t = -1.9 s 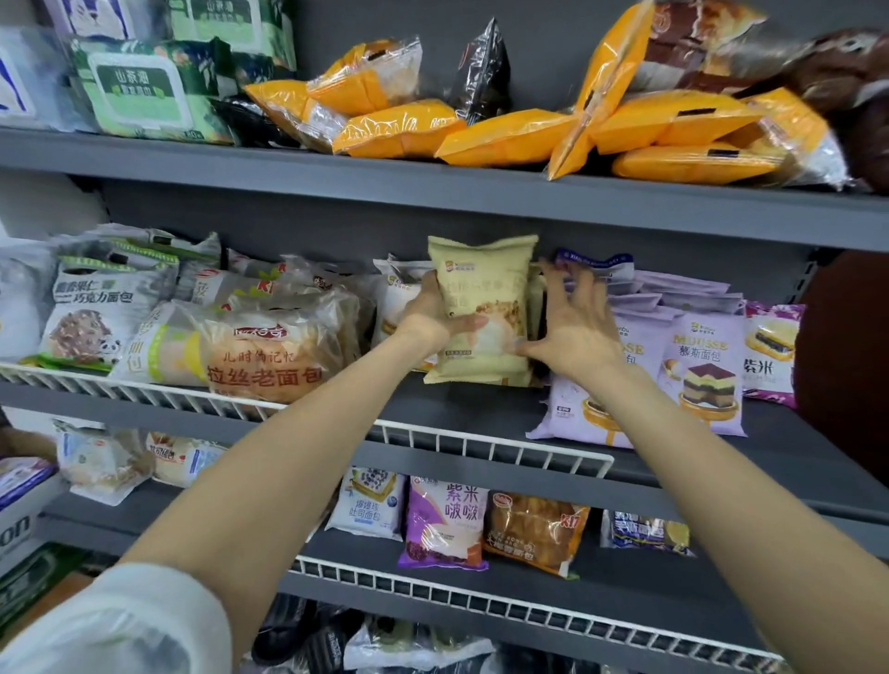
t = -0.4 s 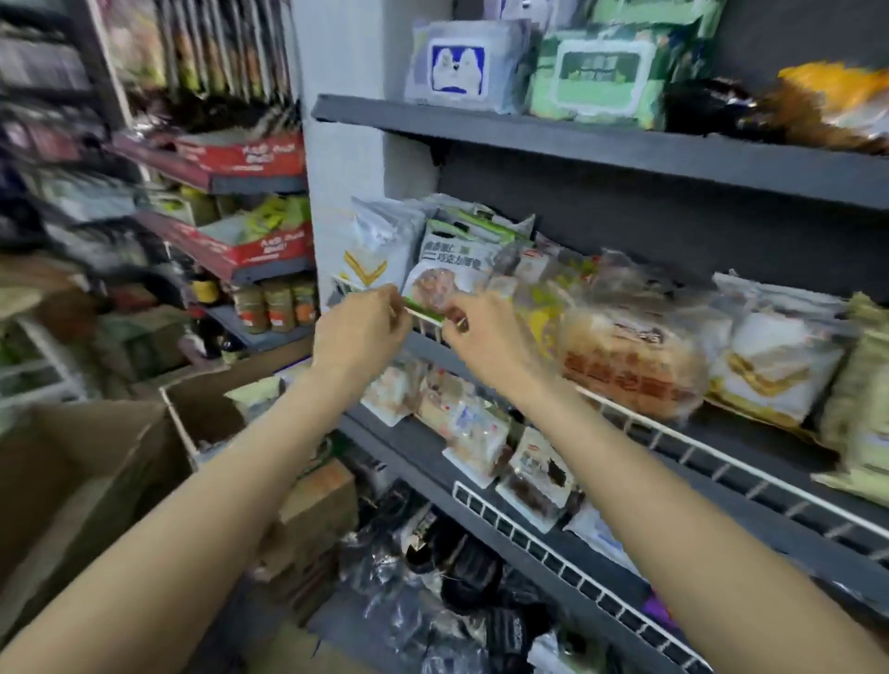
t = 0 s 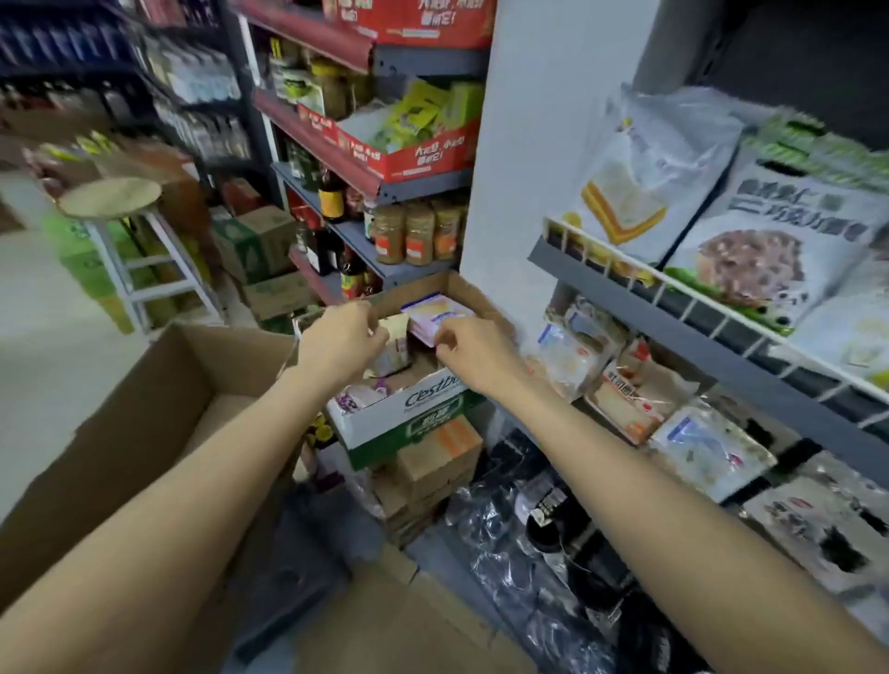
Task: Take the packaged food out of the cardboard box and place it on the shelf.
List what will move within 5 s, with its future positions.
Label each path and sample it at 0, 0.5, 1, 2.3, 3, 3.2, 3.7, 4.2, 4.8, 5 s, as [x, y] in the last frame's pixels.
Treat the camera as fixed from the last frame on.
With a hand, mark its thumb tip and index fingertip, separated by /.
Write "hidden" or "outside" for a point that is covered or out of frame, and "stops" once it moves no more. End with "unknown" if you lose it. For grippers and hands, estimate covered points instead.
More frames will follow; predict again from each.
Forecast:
pale yellow mousse bread bag: hidden [468, 341] [439, 348] [844, 280] hidden hidden hidden hidden hidden hidden
pale yellow mousse bread bag: [390, 345] [384, 324] [402, 341] [519, 442] hidden hidden hidden hidden hidden hidden
left hand: [380, 322]/[374, 324] [382, 344]/[378, 328] [391, 348]/[386, 338] [587, 319]/[602, 283] unknown
right hand: [444, 343]/[439, 350] [427, 355]/[433, 343] [453, 357]/[435, 331] [846, 357]/outside unknown

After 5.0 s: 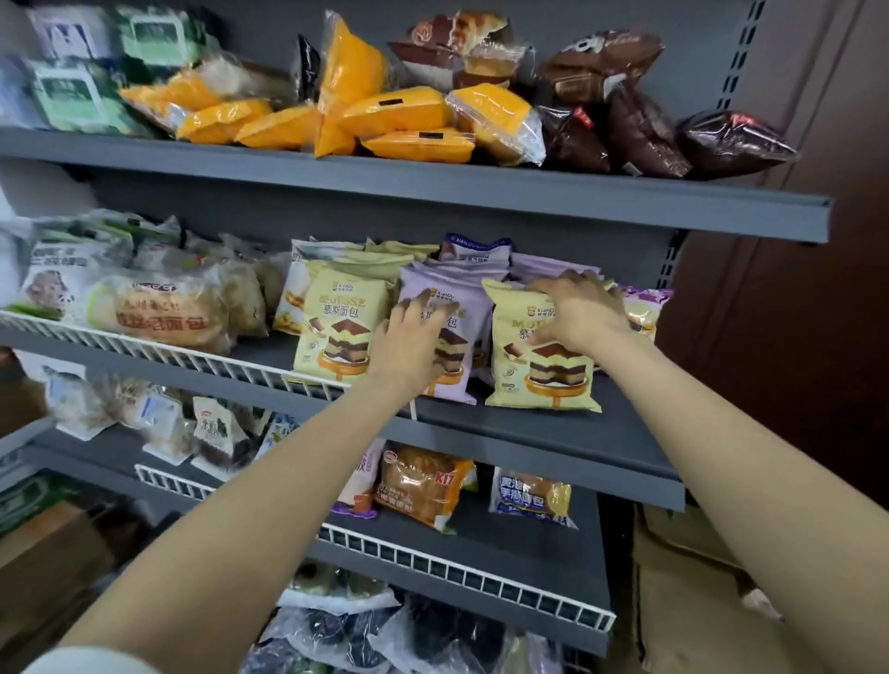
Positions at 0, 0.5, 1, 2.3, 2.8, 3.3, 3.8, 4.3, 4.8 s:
pale yellow mousse bread bag: hidden hidden hidden outside [14, 483] outside outside outside [128, 283]
white and magenta purple-rice bread bag: hidden hidden hidden outside outside outside outside outside [162, 358]
left hand: [439, 361]/[452, 299] [455, 370]/[458, 309] [270, 316]/[273, 311] outside outside outside outside outside [138, 317]/[125, 290]
right hand: [526, 339]/[529, 276] [508, 349]/[523, 292] [304, 323]/[295, 317] outside outside/[27, 456] outside outside outside [115, 351]/[174, 279]

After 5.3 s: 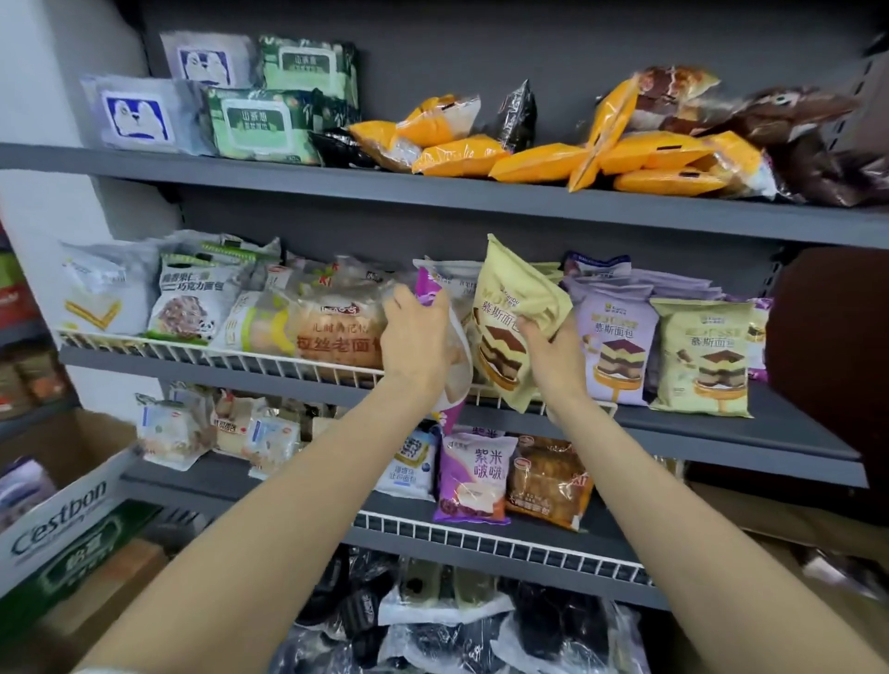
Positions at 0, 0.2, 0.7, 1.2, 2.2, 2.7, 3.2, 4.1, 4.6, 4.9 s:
pale yellow mousse bread bag: [704, 357] [704, 357] [704, 357] [704, 357] [712, 357] [716, 357] [709, 358] [742, 358] [761, 354] hidden
pale yellow mousse bread bag: [517, 324] [515, 325] [625, 314] [648, 343] [594, 352] stops
white and magenta purple-rice bread bag: [447, 354] [461, 351] [552, 346] [614, 333] [773, 330] [879, 323] [794, 346] [813, 342] [839, 341] hidden
left hand: [449, 345]/[434, 296] [478, 332]/[436, 269] [595, 316]/[518, 290] [629, 290]/[521, 276] [762, 256]/[661, 272] [764, 339]/[754, 288] [730, 363]/[737, 297] [738, 369]/[733, 299] [576, 307]/[564, 298] [263, 384]/[257, 396]
right hand: [521, 313]/[542, 299] [512, 319]/[536, 308] [643, 304]/[667, 295] [672, 314]/[668, 315] [725, 332]/[737, 289] [850, 342]/[875, 296] [743, 329]/[728, 328] [760, 373]/[761, 308] [619, 318]/[598, 307] [311, 384]/[296, 381]

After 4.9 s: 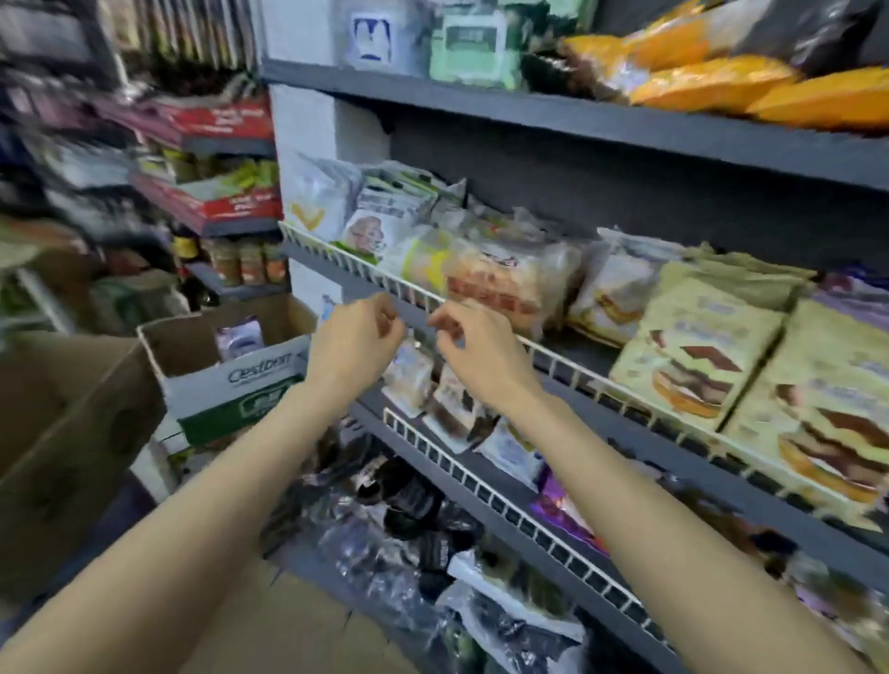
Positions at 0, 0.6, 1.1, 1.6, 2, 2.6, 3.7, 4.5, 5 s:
white and magenta purple-rice bread bag: hidden hidden [205, 375] [222, 369] [249, 329] [252, 320] [175, 248] outside outside
white and magenta purple-rice bread bag: hidden [188, 349] [181, 392] [206, 360] [233, 348] [231, 351] [169, 291] [784, 475] outside
lilac and blue taro sandwich pack: [239, 339] [239, 339] [239, 339] [239, 339] [241, 332] [240, 333] [159, 308] [648, 455] outside
left hand: [398, 309]/[391, 319] [191, 326]/[186, 333] [176, 370]/[181, 373] [191, 347]/[195, 348] [222, 333]/[228, 334] [218, 334]/[222, 335] [193, 224]/[191, 243] [765, 303]/[728, 333] outside
right hand: [439, 324]/[427, 315] [223, 327]/[228, 332] [214, 380]/[222, 383] [236, 371]/[235, 374] [263, 342]/[264, 338] [262, 330]/[273, 325] [226, 264]/[245, 253] outside/[853, 357] outside

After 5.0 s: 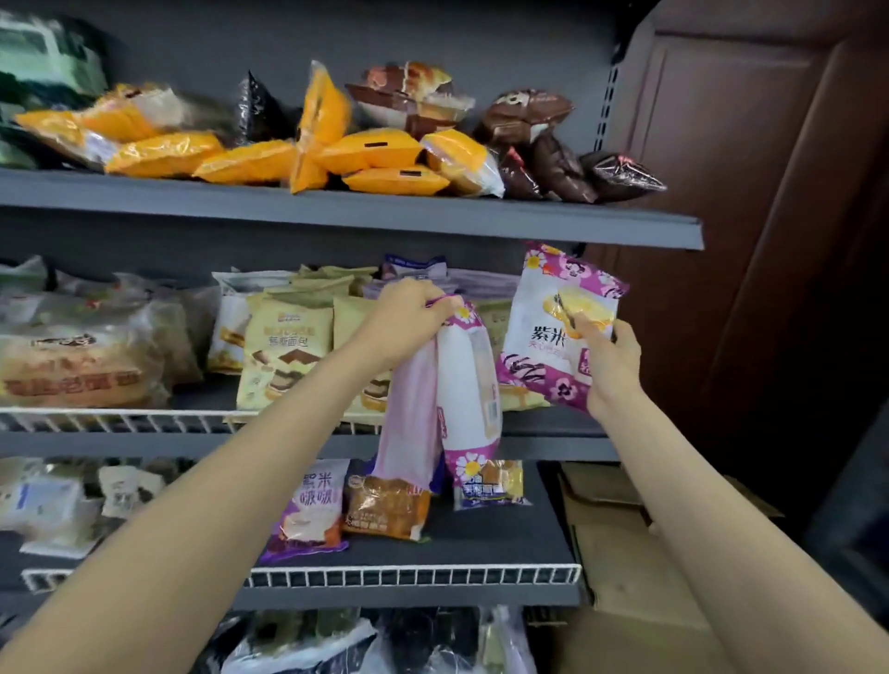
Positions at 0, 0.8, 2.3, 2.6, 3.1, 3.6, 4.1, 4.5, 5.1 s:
white and magenta purple-rice bread bag: [558, 327] [569, 339] hidden [582, 296] stops
white and magenta purple-rice bread bag: [468, 389] [511, 380] [560, 343] [552, 358] [557, 356] [561, 349] [561, 349] hidden hidden
lilac and blue taro sandwich pack: [410, 403] [499, 399] [502, 384] [513, 392] [517, 401] [493, 380] [241, 350] [193, 317] [232, 330]
left hand: [457, 295]/[434, 328] [549, 296]/[557, 323] [555, 279]/[547, 289] [545, 294]/[541, 288] [556, 299]/[556, 299] [480, 279]/[486, 285] [134, 315]/[128, 302] [131, 372]/[114, 310] [146, 366]/[141, 309]
right hand: [578, 315]/[584, 322] [570, 341]/[603, 305] [595, 344]/[596, 323] [577, 368]/[627, 305] [588, 376]/[580, 333] [560, 308]/[527, 316] [250, 329]/[281, 292] [190, 289]/[195, 225] [225, 315]/[213, 267]

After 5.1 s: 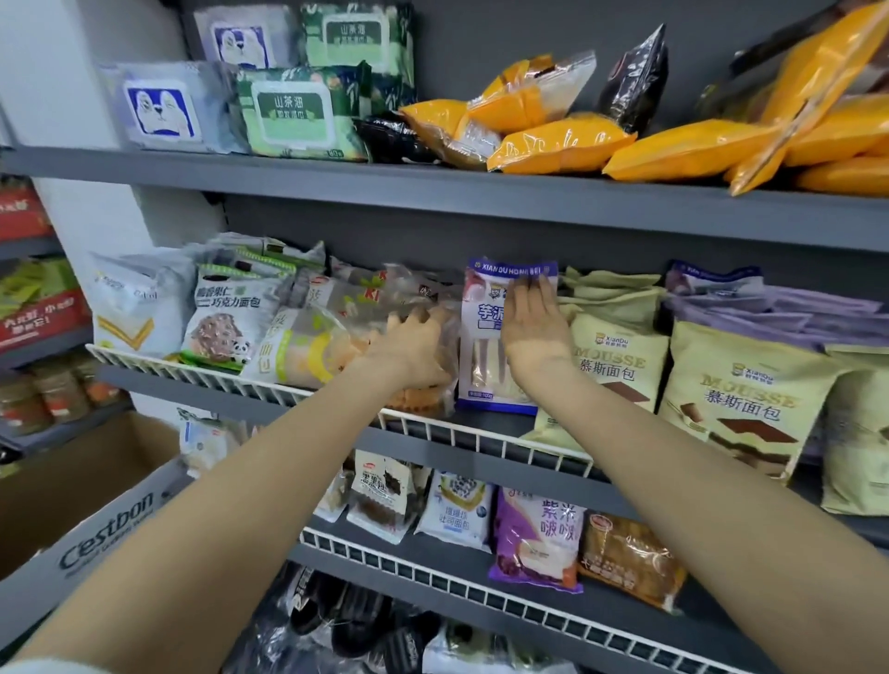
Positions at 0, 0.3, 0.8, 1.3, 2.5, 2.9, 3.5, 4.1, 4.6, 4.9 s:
pale yellow mousse bread bag: [861, 431] [861, 431] [870, 432] [800, 419] [839, 439] [840, 431] [848, 412] [885, 411] [869, 413] [871, 414]
white and magenta purple-rice bread bag: hidden hidden outside [851, 426] [818, 407] [843, 411] [864, 414] [868, 413] [873, 421] [870, 430]
left hand: [449, 375]/[441, 310] [484, 331]/[484, 294] outside outside outside outside [861, 455]/outside outside outside/[876, 302] outside/[837, 322]
right hand: [519, 325]/[513, 270] [536, 318]/[526, 271] outside outside outside outside outside outside outside outside

